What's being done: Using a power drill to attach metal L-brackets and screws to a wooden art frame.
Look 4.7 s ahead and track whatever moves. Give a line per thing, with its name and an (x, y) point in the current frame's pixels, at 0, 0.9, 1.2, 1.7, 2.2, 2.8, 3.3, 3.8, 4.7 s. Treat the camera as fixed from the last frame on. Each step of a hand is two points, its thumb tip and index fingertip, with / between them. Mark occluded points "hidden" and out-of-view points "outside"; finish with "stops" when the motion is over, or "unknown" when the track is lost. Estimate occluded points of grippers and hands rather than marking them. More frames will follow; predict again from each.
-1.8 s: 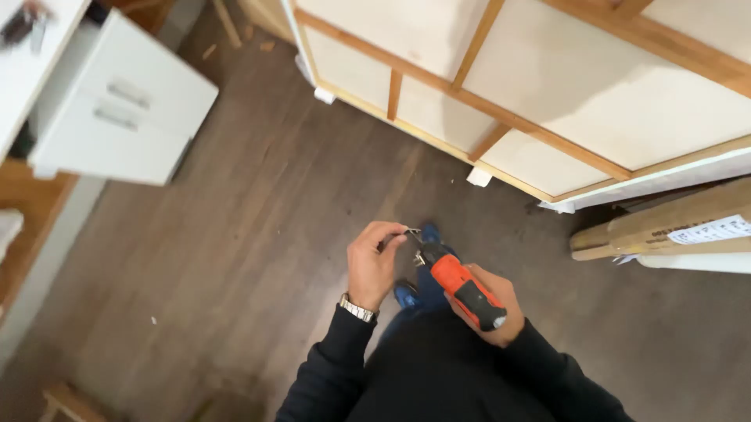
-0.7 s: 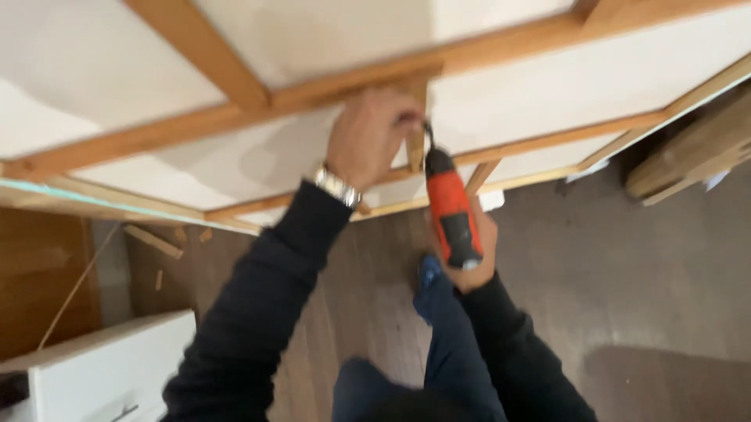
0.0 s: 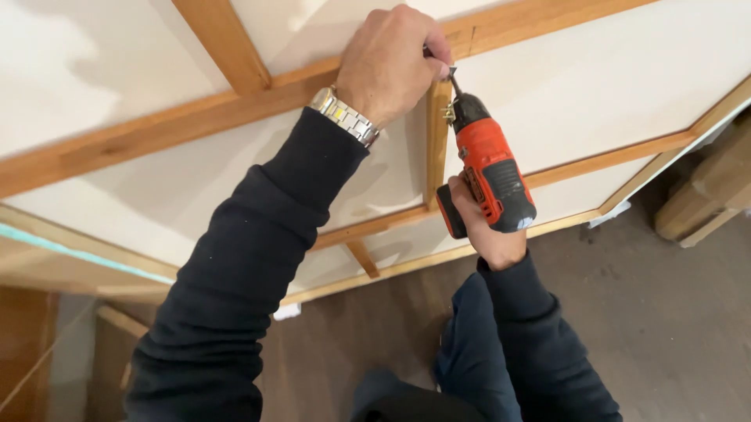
dark metal L-bracket: (444, 64) (445, 100) hidden hidden hidden (442, 84) (443, 86) (439, 87) hidden
left hand: (446, 61)/(445, 59) (460, 71)/(457, 67) (459, 69)/(454, 63) (455, 76)/(443, 72) (443, 89)/(437, 77) (437, 72)/(432, 61) (440, 80)/(436, 62) (442, 80)/(437, 60) (443, 81)/(436, 68)
right hand: (456, 184)/(462, 179) (465, 192)/(477, 172) (459, 192)/(472, 173) (457, 188)/(470, 173) (458, 192)/(466, 178) (460, 194)/(470, 176) (460, 192)/(470, 173) (463, 194)/(471, 176) (471, 188)/(477, 165)

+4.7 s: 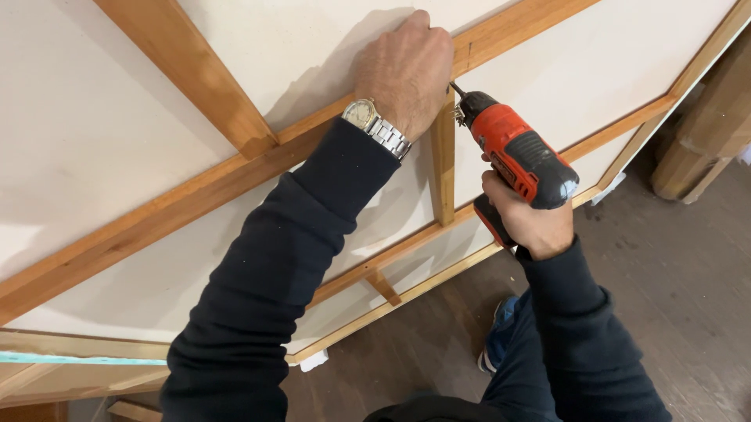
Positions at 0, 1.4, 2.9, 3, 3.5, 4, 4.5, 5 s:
orange and black cordless drill: (515, 152) (513, 152) (526, 188) (534, 220) (524, 277) (495, 324) stops
left hand: (436, 72)/(425, 60) (437, 64)/(424, 59) (434, 68)/(422, 63) (431, 59)/(416, 67) (483, 213)/(486, 205) (456, 269)/(456, 267) (452, 271)/(446, 268) (446, 269)/(443, 266)
right hand: (488, 179)/(489, 154) (485, 177)/(488, 155) (495, 203)/(502, 186) (499, 232)/(504, 217) (499, 283)/(504, 263) (482, 335)/(481, 319) stops

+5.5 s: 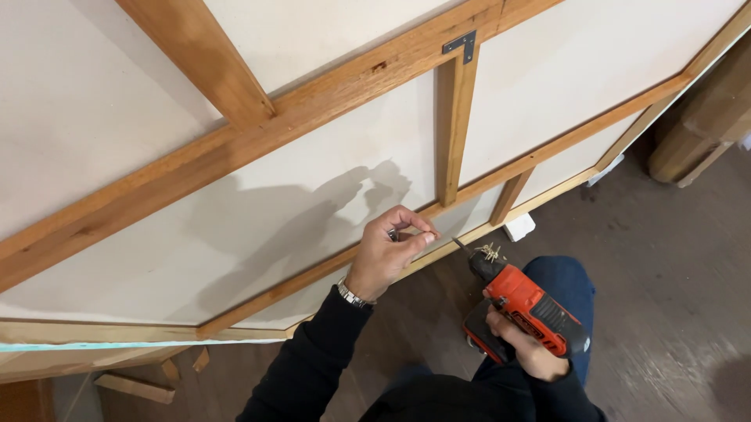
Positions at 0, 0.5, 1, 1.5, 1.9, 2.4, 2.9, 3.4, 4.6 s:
orange and black cordless drill: (526, 306) (520, 307) (506, 303) (519, 172) (520, 241) (528, 271) (539, 269) (539, 192) (520, 148)
small brass screw: (432, 238) (437, 242) (447, 170) (461, 64) hidden hidden hidden hidden (449, 51)
left hand: (430, 235)/(424, 233) (434, 245)/(428, 241) (425, 256)/(430, 258) (462, 57)/(437, 47) (450, 157)/(448, 144) (428, 114)/(426, 101) (420, 56)/(431, 37) (440, 64)/(430, 15) (442, 40)/(431, 37)
right hand: (493, 320)/(490, 295) (489, 322)/(483, 298) (489, 328)/(484, 303) (493, 187)/(499, 163) (484, 251)/(484, 230) (495, 286)/(490, 262) (503, 280)/(500, 256) (502, 204)/(505, 181) (489, 176)/(489, 156)

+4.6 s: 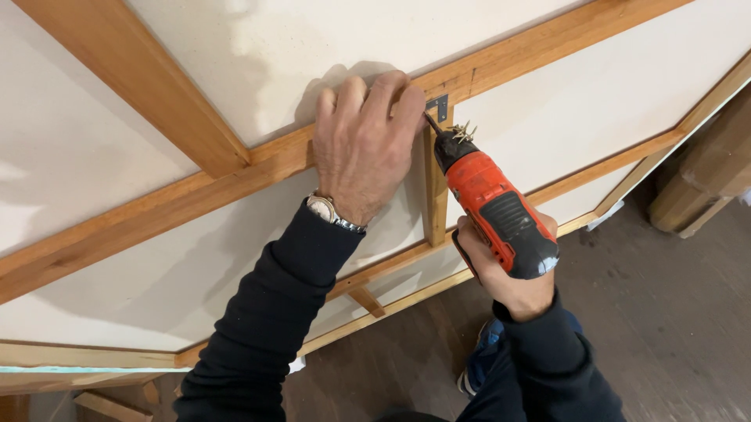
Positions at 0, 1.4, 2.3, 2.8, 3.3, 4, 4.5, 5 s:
orange and black cordless drill: (493, 205) (490, 207) (491, 201) (490, 200) (486, 192) (530, 260) (522, 272) (529, 291)
left hand: (418, 102)/(408, 100) (410, 106)/(400, 80) (409, 102)/(402, 77) (414, 104)/(404, 77) (408, 103)/(400, 80) (468, 216)/(462, 196) (459, 230)/(455, 223) (435, 219)/(437, 220)
right hand: (463, 229)/(463, 211) (463, 235)/(459, 209) (461, 228)/(461, 208) (459, 226)/(462, 212) (464, 224)/(462, 201) (495, 271)/(494, 252) (492, 290)/(495, 267) (496, 304)/(501, 283)

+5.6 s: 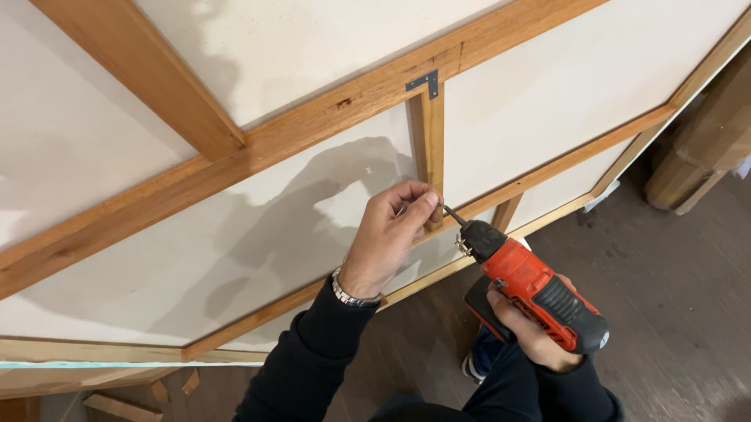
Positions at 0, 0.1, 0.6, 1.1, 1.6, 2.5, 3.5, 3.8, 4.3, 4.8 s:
orange and black cordless drill: (532, 287) (529, 290) (498, 306) (532, 295) (523, 269) (501, 182) (494, 183) (501, 177) stops
small brass screw: (441, 204) (441, 206) (432, 211) (435, 229) (436, 182) (438, 85) (436, 86) hidden hidden hidden
left hand: (433, 198)/(441, 204) (432, 198)/(441, 204) (428, 204)/(436, 210) (432, 231)/(437, 229) (435, 209)/(436, 196) (437, 95)/(414, 58) (417, 85)/(408, 53) (411, 85)/(406, 58) stops
right hand: (495, 301)/(494, 279) (494, 302)/(493, 277) (494, 296)/(492, 267) (496, 313)/(490, 286) (496, 288)/(498, 261) (477, 205)/(482, 181) (473, 206)/(482, 182) (478, 202)/(480, 177) (480, 197)/(478, 167) (477, 198)/(475, 171)

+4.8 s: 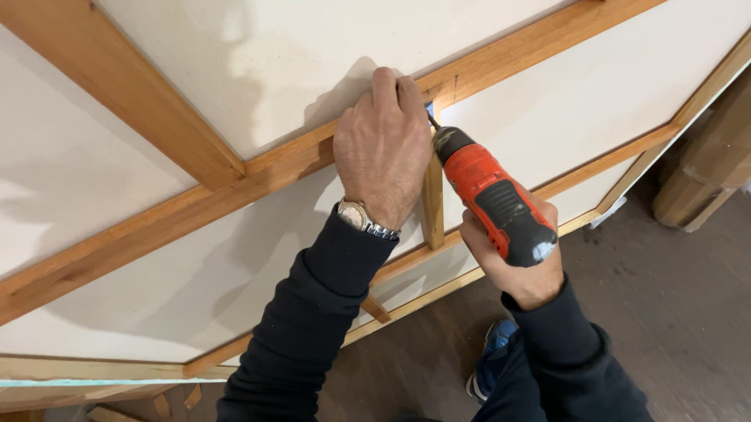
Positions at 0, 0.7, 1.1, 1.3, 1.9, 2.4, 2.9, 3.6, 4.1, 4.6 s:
orange and black cordless drill: (490, 197) (485, 195) (491, 200) (515, 227) (545, 335) (530, 346) (533, 366) (534, 377) (522, 380) (549, 313)
small brass screw: hidden hidden hidden hidden hidden (473, 297) (449, 303) (446, 314) (440, 325) (467, 231)
left hand: (402, 112)/(396, 83) (408, 118)/(394, 89) (402, 124)/(391, 96) (398, 129)/(389, 93) (479, 302)/(488, 281) (468, 306)/(477, 308) (437, 310)/(443, 304) (438, 317)/(443, 310) (433, 327)/(435, 321) (456, 239)/(458, 213)
right hand: (467, 223)/(465, 197) (464, 223)/(463, 199) (468, 228)/(465, 194) (486, 247)/(491, 223) (516, 355)/(502, 329) (498, 371)/(485, 343) (506, 391)/(494, 362) (504, 398)/(492, 372) (495, 400)/(488, 374) (510, 325)/(510, 299)

